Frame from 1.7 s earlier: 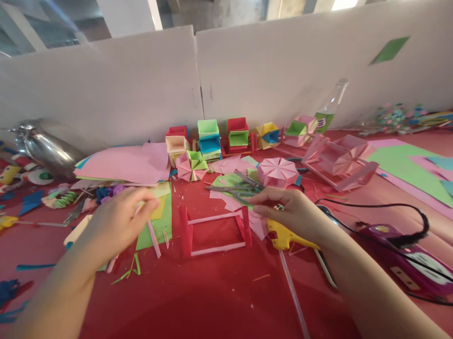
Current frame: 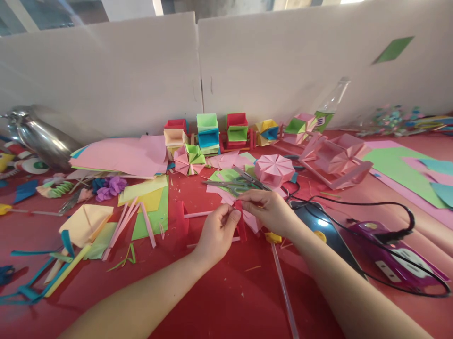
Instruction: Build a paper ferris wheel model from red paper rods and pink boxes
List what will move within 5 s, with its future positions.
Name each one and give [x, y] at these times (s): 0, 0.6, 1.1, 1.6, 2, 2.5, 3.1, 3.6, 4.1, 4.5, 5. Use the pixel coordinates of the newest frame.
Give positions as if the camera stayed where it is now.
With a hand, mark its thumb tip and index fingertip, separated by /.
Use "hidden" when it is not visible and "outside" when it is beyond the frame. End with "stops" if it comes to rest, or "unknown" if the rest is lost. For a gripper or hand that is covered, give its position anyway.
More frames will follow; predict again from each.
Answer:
red and pink paper rod stand: [205, 229] [206, 217] [208, 222] [208, 222] [209, 234] [208, 236] [209, 237] [206, 235] stops
pink and green paper box wheel: [190, 159] [190, 159] [190, 159] [194, 154] [198, 147] [205, 196] [215, 211] [203, 209] [201, 207] [197, 208] [198, 210]
left hand: [241, 210]/[237, 222] [241, 214]/[235, 211] [152, 188]/[156, 193] [172, 198]/[169, 209] [183, 205]/[177, 214] [179, 201]/[184, 207] [180, 204]/[180, 209] [183, 204]/[182, 199] [180, 202]/[182, 199] stops
right hand: [241, 202]/[235, 206] [252, 190]/[245, 185] [261, 163]/[259, 165] unknown

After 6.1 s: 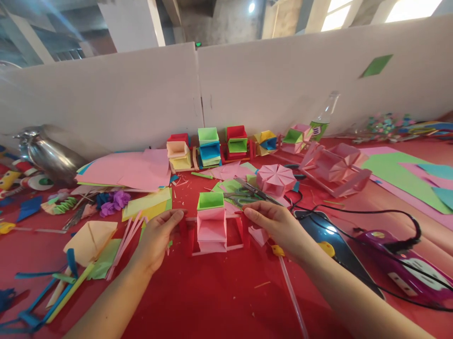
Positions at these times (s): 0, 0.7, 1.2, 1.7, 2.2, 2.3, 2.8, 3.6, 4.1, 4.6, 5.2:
right hand: [244, 209]/[242, 212] [239, 222]/[235, 220] [241, 214]/[242, 214] [239, 211]/[241, 211] [237, 211]/[241, 212] [237, 211]/[241, 212] [236, 209]/[242, 216] [236, 210]/[241, 211] [237, 209]/[242, 212] [241, 209]/[242, 212] [242, 214]/[239, 208]

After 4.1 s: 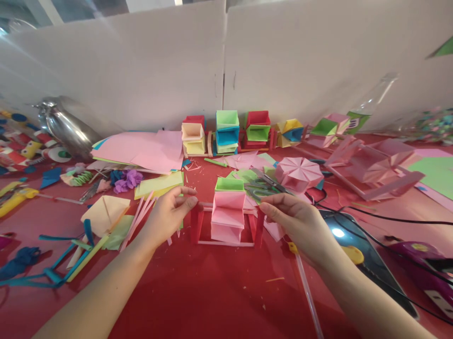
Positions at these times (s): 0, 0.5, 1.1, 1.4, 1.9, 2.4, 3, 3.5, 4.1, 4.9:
pink and green paper box wheel: [229, 211] [228, 210] [226, 211] [225, 210] [224, 210] [220, 215] [222, 212] [225, 214] stops
right hand: [260, 202]/[262, 205] [264, 202]/[263, 205] [264, 207]/[259, 201] [256, 222]/[250, 205] [263, 210]/[252, 209] [260, 219]/[253, 222] [259, 215]/[254, 219] unknown

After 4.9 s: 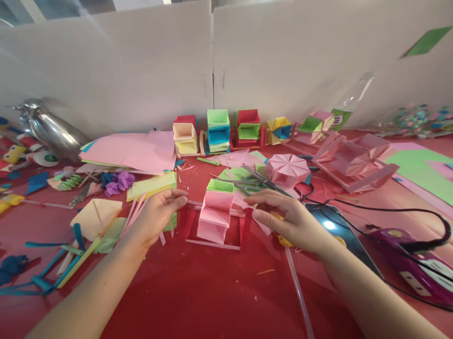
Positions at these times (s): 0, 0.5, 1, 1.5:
right hand: [254, 212]/[245, 203] [243, 201]/[240, 200] [242, 201]/[241, 197] [248, 199]/[245, 197]

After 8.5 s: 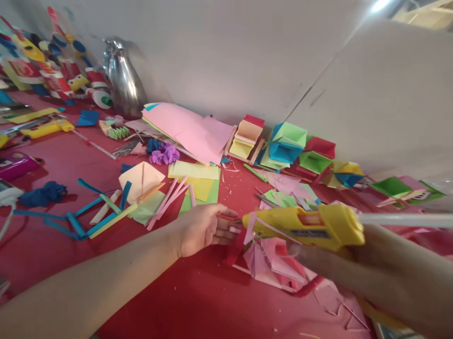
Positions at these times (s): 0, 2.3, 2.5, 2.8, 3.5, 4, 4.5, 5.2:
red and pink paper rod stand: [263, 268] [265, 271] [265, 271] [273, 265] [275, 269] [276, 269] [280, 269] [282, 271]
pink and green paper box wheel: [276, 261] [272, 263] [273, 263] [273, 250] [271, 250] [267, 251] [273, 254] [276, 255]
yellow hot glue gun: hidden [270, 213] [285, 226] [311, 251] [360, 296] [351, 268] stops
left hand: [228, 209]/[238, 215] [224, 205]/[233, 214] [224, 205]/[234, 214] [224, 205]/[235, 215] [227, 211]/[237, 216] [225, 218]/[238, 217] [226, 230]/[242, 217] [235, 236]/[245, 221]

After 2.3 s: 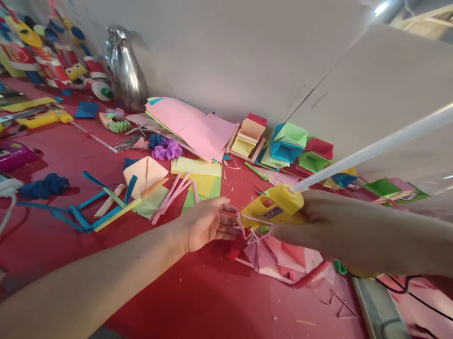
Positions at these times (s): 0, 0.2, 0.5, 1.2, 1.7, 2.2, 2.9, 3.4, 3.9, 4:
red and pink paper rod stand: [269, 264] [269, 264] [277, 258] [278, 263] [278, 262] [283, 262] [284, 264] [286, 264] stops
pink and green paper box wheel: [276, 256] [276, 257] [277, 245] [274, 245] [269, 246] [276, 248] [278, 249] [282, 250] [293, 254] [294, 255]
yellow hot glue gun: [276, 209] [289, 222] [312, 246] [353, 288] [348, 262] stops
left hand: [229, 202]/[238, 210] [229, 201]/[239, 210] [229, 201]/[240, 211] [232, 207]/[242, 212] [229, 214]/[242, 214] [231, 225]/[246, 213] [240, 231]/[249, 217] [245, 228]/[247, 216] [251, 232]/[245, 234] [251, 230]/[246, 234]

